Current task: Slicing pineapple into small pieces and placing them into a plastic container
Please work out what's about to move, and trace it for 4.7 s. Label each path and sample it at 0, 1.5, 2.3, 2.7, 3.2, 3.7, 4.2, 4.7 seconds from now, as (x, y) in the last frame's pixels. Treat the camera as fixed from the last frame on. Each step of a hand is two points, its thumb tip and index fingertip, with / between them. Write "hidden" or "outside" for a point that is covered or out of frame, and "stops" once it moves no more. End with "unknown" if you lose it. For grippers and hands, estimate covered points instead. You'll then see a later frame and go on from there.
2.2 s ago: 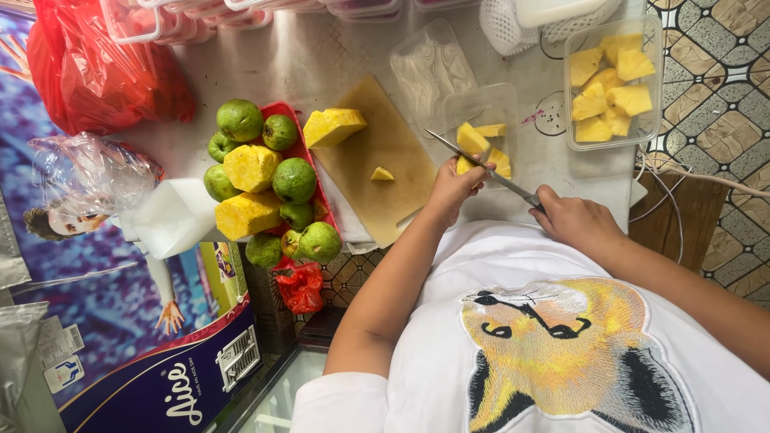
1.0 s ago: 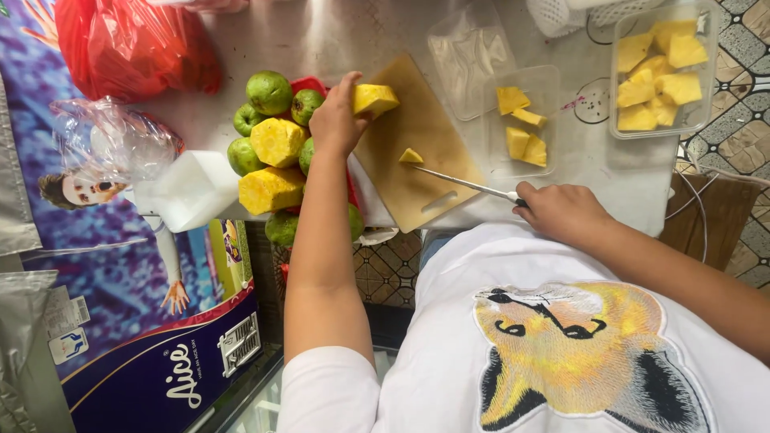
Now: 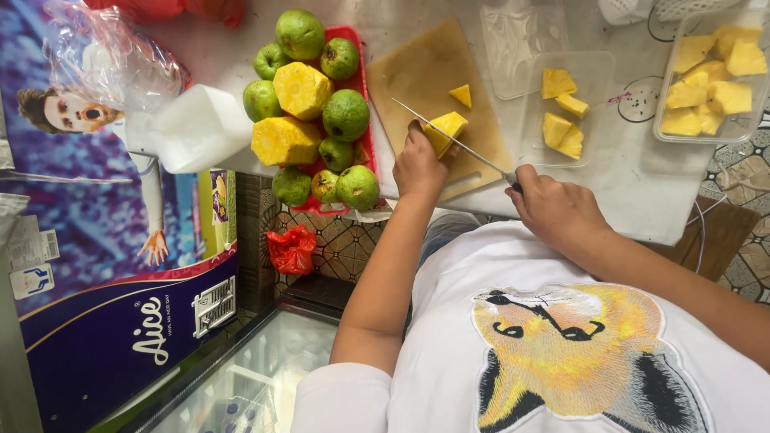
kitchen knife with black handle: (479, 158) (480, 160) (500, 172) (540, 190) (540, 191) (528, 183) (526, 176) (514, 180)
peeled pineapple chunk: (444, 131) (445, 134) (451, 120) (433, 139) (440, 149) (440, 149) (443, 140) (442, 141)
long pineapple wedge: hidden (451, 124) (454, 116) (416, 113) (418, 121) stops
left hand: (454, 151)/(418, 124) (460, 152)/(420, 102) (460, 131)/(433, 112) (417, 116)/(403, 118) (438, 149)/(409, 153) (447, 160)/(414, 158) (446, 132)/(427, 148) (439, 136)/(425, 148)
right hand: (514, 193)/(528, 186) (512, 180)/(509, 176) (533, 204)/(544, 197) (565, 222)/(586, 220) (561, 224)/(583, 223) (553, 219)/(575, 212) (553, 214)/(574, 209) (536, 211)/(549, 208)

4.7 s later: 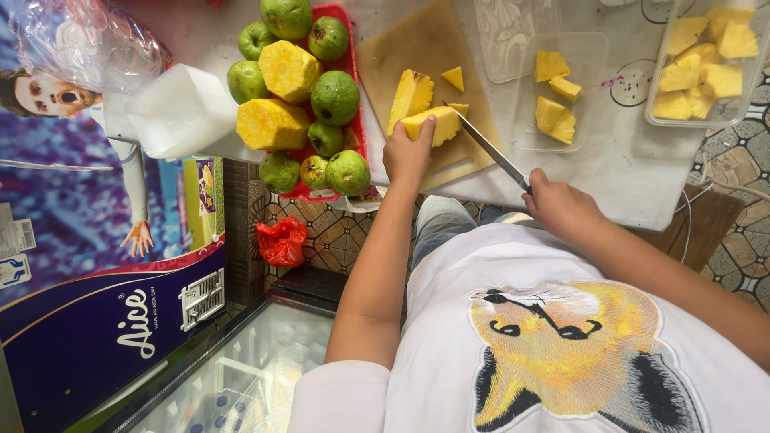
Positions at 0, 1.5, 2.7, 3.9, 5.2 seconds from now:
kitchen knife with black handle: (505, 165) (522, 169) (588, 152) (591, 143) (577, 139)
peeled pineapple chunk: (433, 125) (451, 148) (549, 118) (533, 105) (544, 112)
left hand: (430, 119)/(416, 132) (458, 170)/(432, 142) (553, 139)/(531, 116) (542, 130)/(525, 109) (556, 134)/(526, 107)
right hand: (527, 196)/(540, 193) (549, 201)/(562, 196) (606, 192)/(627, 189) (623, 190)/(641, 180) (602, 180)/(619, 180)

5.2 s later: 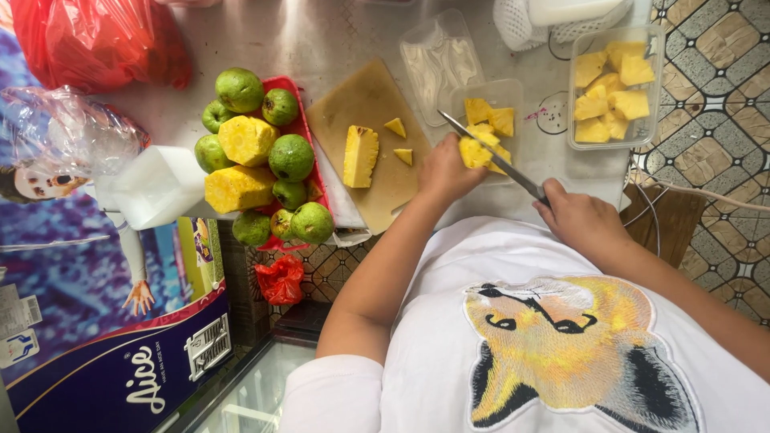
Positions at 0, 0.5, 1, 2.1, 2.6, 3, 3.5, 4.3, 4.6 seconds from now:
kitchen knife with black handle: (511, 171) (508, 170) (517, 176) (514, 185) (545, 164) (527, 182) (523, 183) (502, 172) (502, 171)
peeled pineapple chunk: (476, 150) (479, 153) (459, 154) (489, 169) (454, 167) (464, 154) (469, 150) (472, 155) (473, 156)
left hand: (488, 170)/(462, 147) (492, 175)/(474, 154) (474, 176)/(454, 148) (503, 190)/(482, 158) (471, 188)/(457, 158) (484, 171)/(472, 158) (484, 171)/(467, 155) (485, 176)/(471, 161) (497, 167)/(480, 158)
right hand: (538, 206)/(555, 204) (536, 204)/(548, 196) (556, 215)/(572, 202) (536, 215)/(558, 208) (572, 207)/(595, 200) (566, 219)/(584, 208) (558, 220)/(578, 208) (538, 206)/(549, 199) (539, 202)/(550, 198)

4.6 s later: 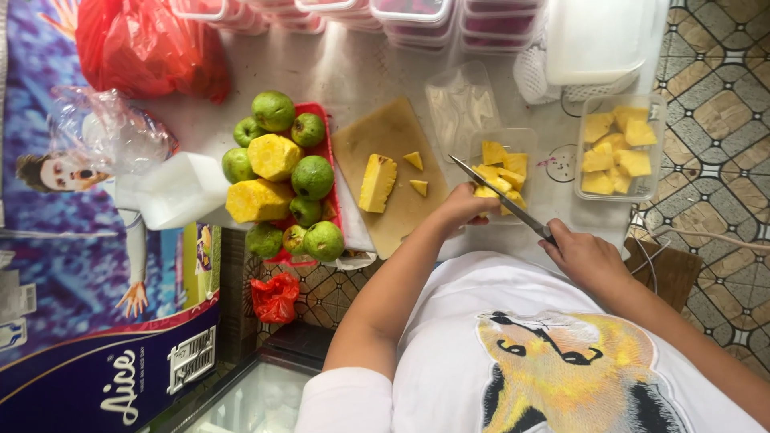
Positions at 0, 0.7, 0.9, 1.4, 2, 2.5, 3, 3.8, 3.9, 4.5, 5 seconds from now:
kitchen knife with black handle: (514, 209) (556, 197) (562, 201) (539, 235) (449, 241) (414, 218) (422, 224) stops
peeled pineapple chunk: (486, 194) (483, 208) (491, 210) (477, 232) (372, 254) (389, 254) (418, 218) (404, 200) stops
clear plastic lid: (462, 108) (462, 108) (462, 108) (462, 108) (462, 108) (462, 108) (451, 99) (413, 113) (427, 132) (492, 146) (553, 161)
left hand: (507, 206)/(491, 197) (490, 228)/(483, 190) (494, 230)/(487, 199) (481, 252)/(483, 211) (388, 259)/(370, 239) (404, 260)/(383, 236) (424, 231)/(412, 191) (397, 145)/(394, 139) (413, 154)/(406, 144) (458, 172)/(447, 124) (436, 158)/(414, 131)
right hand: (545, 243)/(556, 241) (571, 238)/(588, 234) (577, 247)/(596, 247) (563, 272)/(585, 270) (490, 266)/(474, 248) (432, 235)/(428, 214) (427, 134)/(455, 67) (409, 163)/(417, 82) (418, 181)/(433, 95) (470, 195)/(506, 121) (584, 176)/(577, 156)

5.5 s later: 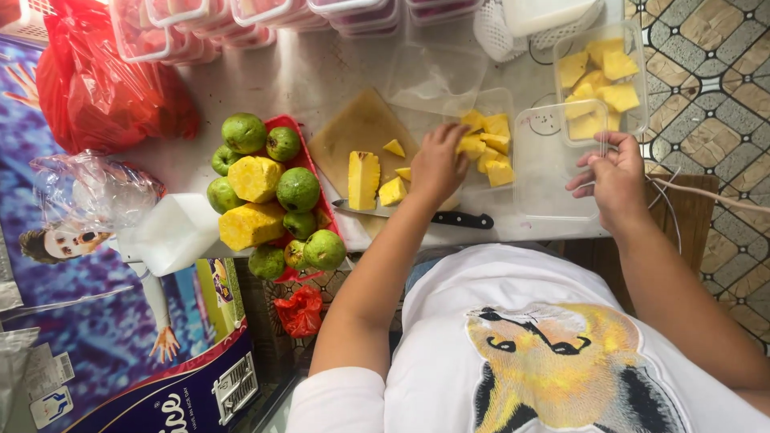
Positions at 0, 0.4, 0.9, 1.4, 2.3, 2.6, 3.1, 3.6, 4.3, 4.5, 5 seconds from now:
kitchen knife with black handle: (431, 216) (431, 216) (431, 216) (431, 216) (431, 216) (431, 216) (415, 213) (428, 228) (557, 221) (554, 218) (541, 216)
peeled pineapple chunk: (392, 191) (392, 191) (392, 191) (392, 191) (392, 191) (392, 191) (401, 193) (390, 176) (384, 177) (391, 179) (443, 163)
clear plastic lid: (562, 160) (568, 160) (573, 162) (565, 149) (581, 109) (610, 77) (595, 89) stops
left hand: (463, 155)/(469, 127) (461, 169)/(459, 168) (485, 162)/(483, 152) (471, 157)/(470, 157) (384, 212)/(371, 207) (397, 213)/(370, 195) (402, 194)/(399, 181) (399, 179)/(396, 163) (399, 178)/(397, 173) (387, 191)/(391, 168) (454, 171)/(450, 155)
right hand: (597, 163)/(599, 141) (602, 159)/(604, 140) (609, 163)/(612, 142) (598, 144)/(598, 122) (613, 119)/(606, 90) (646, 72)/(655, 49) (446, 219)/(429, 220) (465, 245)/(443, 229) (600, 264)/(577, 230) (570, 257)/(566, 224) (566, 249)/(563, 224)

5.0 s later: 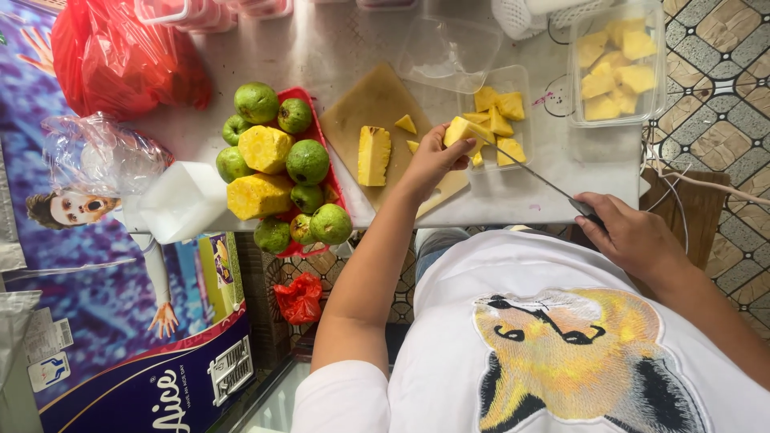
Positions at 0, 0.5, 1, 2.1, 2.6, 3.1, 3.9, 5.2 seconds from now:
kitchen knife with black handle: (557, 190) (560, 183) (552, 181) (536, 162) (462, 178) (411, 146) (404, 143) (404, 143)
peeled pineapple chunk: (461, 132) (474, 127) (470, 132) (485, 150) (394, 185) (399, 174) stops
clear plastic lid: (617, 64) (617, 64) (617, 64) (617, 64) (617, 64) (617, 64) (619, 59) (556, 105)
left hand: (472, 140)/(467, 127) (489, 138)/(479, 122) (482, 142)/(468, 131) (491, 145)/(488, 149) (410, 189)/(387, 179) (404, 187)/(385, 169) (493, 155)/(511, 138) (471, 134)/(460, 116)
right hand: (581, 223)/(579, 199) (590, 223)/(591, 199) (585, 220)/(587, 202) (559, 191)/(556, 176) (480, 197)/(471, 185) (425, 173)/(428, 149) (571, 96)/(652, 23) (516, 161)/(569, 85)

